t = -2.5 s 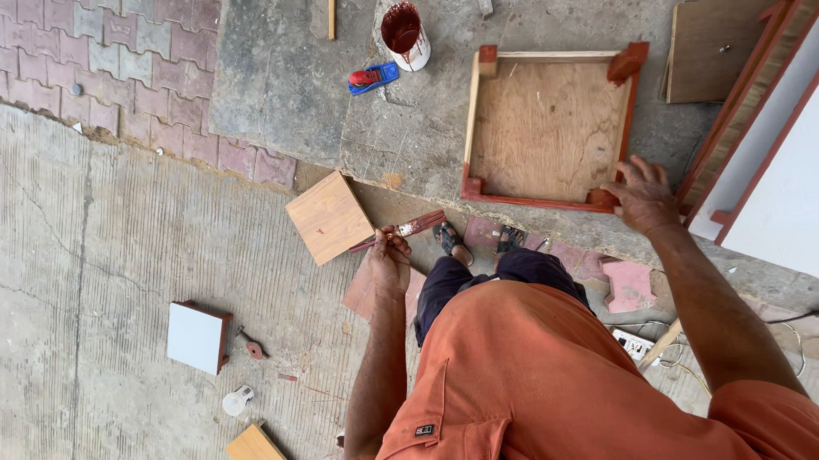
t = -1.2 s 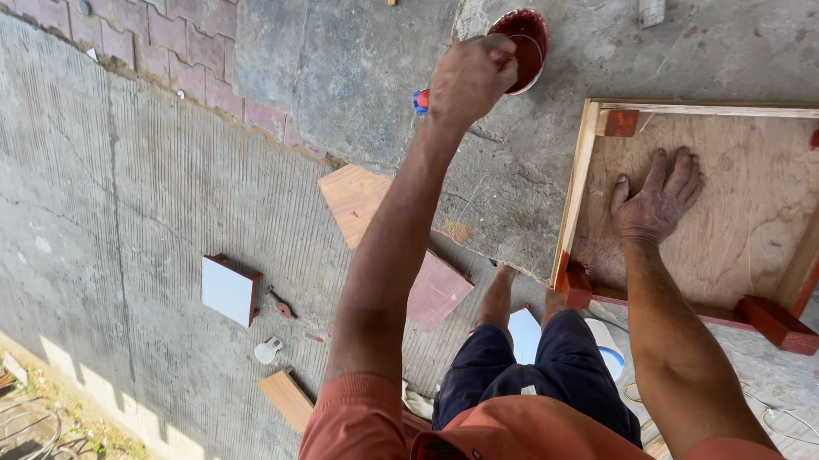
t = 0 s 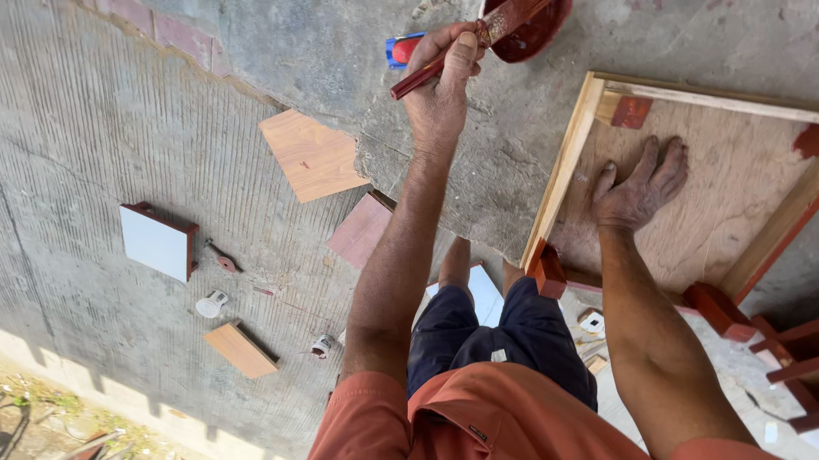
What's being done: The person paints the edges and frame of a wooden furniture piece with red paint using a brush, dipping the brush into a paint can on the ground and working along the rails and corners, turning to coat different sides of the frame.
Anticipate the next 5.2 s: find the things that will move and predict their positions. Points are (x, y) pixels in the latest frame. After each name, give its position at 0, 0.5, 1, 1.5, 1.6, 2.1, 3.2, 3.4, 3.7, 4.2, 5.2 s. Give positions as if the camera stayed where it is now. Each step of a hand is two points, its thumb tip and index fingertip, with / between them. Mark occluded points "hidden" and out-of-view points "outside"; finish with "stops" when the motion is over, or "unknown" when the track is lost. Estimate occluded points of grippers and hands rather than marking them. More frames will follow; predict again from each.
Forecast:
red-handled paintbrush: (471, 38) (546, 144) (566, 141) (562, 137) (553, 124) (559, 129) (555, 149) (569, 128) (569, 170) (552, 185) (539, 194)
left hand: (463, 43)/(466, 31) (538, 151)/(540, 142) (564, 146)/(563, 134) (562, 140)/(561, 127) (559, 135)/(558, 123) (563, 137)/(564, 129) (561, 159)/(558, 147) (576, 137)/(569, 121) (575, 187)/(568, 171) (564, 189)/(555, 168) (542, 208)/(535, 198)
right hand: (613, 165)/(655, 139) (622, 159)/(666, 136) (622, 158)/(666, 135) (622, 158)/(666, 135) (623, 158)/(667, 135) (624, 155)/(670, 133) (626, 158)/(669, 134) (623, 159)/(668, 136) (617, 159)/(661, 138) (600, 165)/(645, 139) (589, 164)/(633, 132)

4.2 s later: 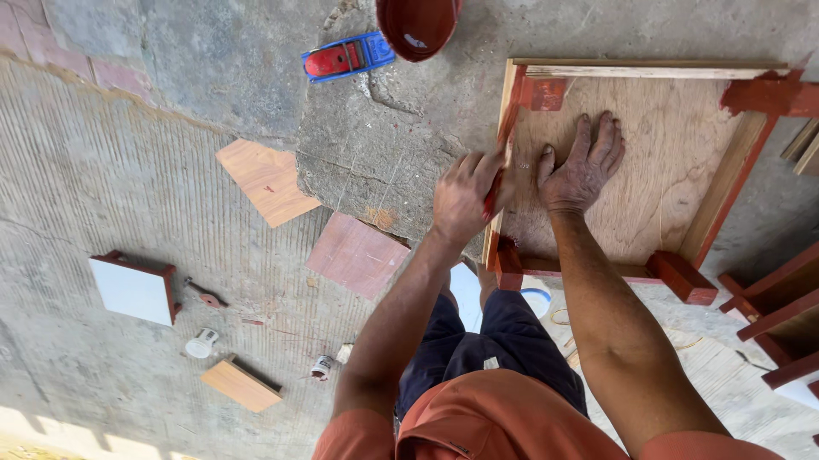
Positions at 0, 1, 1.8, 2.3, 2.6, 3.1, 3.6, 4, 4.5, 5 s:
red-handled paintbrush: (498, 176) (485, 188) (472, 276) (474, 223) (480, 118) (472, 224) (395, 91) (417, 17) (308, 22) (362, 151)
left hand: (511, 179)/(499, 159) (491, 201)/(482, 193) (479, 276)/(471, 271) (478, 214)/(473, 216) (491, 110)/(481, 112) (475, 225)/(468, 225) (400, 102)/(388, 104) (421, 24)/(414, 23) (279, 25)/(289, 24) (332, 161)/(338, 151)
right hand: (549, 149)/(587, 117) (538, 149)/(573, 112) (536, 149)/(574, 111) (537, 153)/(571, 115) (535, 154)/(570, 117) (533, 160)/(565, 126) (536, 159)/(566, 128) (536, 159)/(567, 128) (528, 154)/(560, 125) (517, 139)/(550, 111)

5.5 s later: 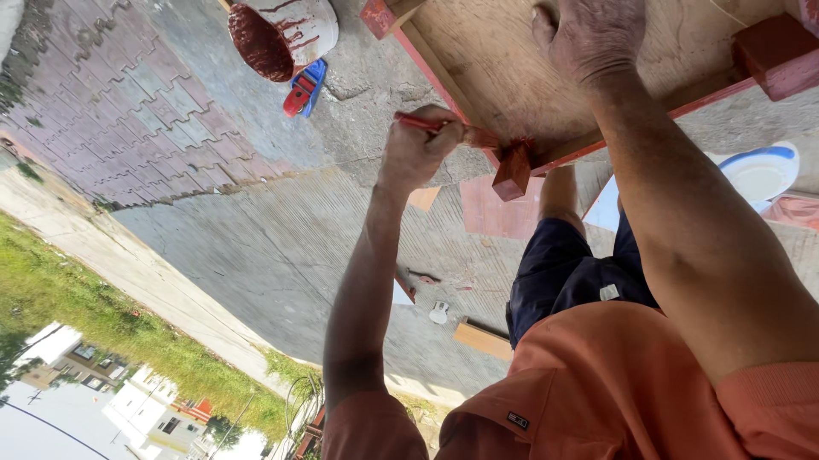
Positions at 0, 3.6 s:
red-handled paintbrush: (450, 129) (516, 93)
left hand: (450, 129)/(455, 130) (517, 105)/(496, 101)

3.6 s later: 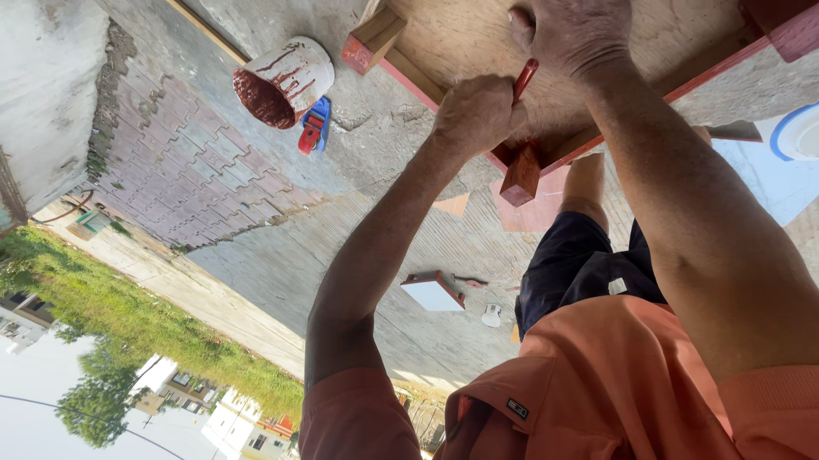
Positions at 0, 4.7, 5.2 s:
red-handled paintbrush: (518, 92) (487, 51) (485, 51)
left hand: (521, 104)/(499, 104) (494, 67)/(472, 65) (490, 63)/(468, 64)

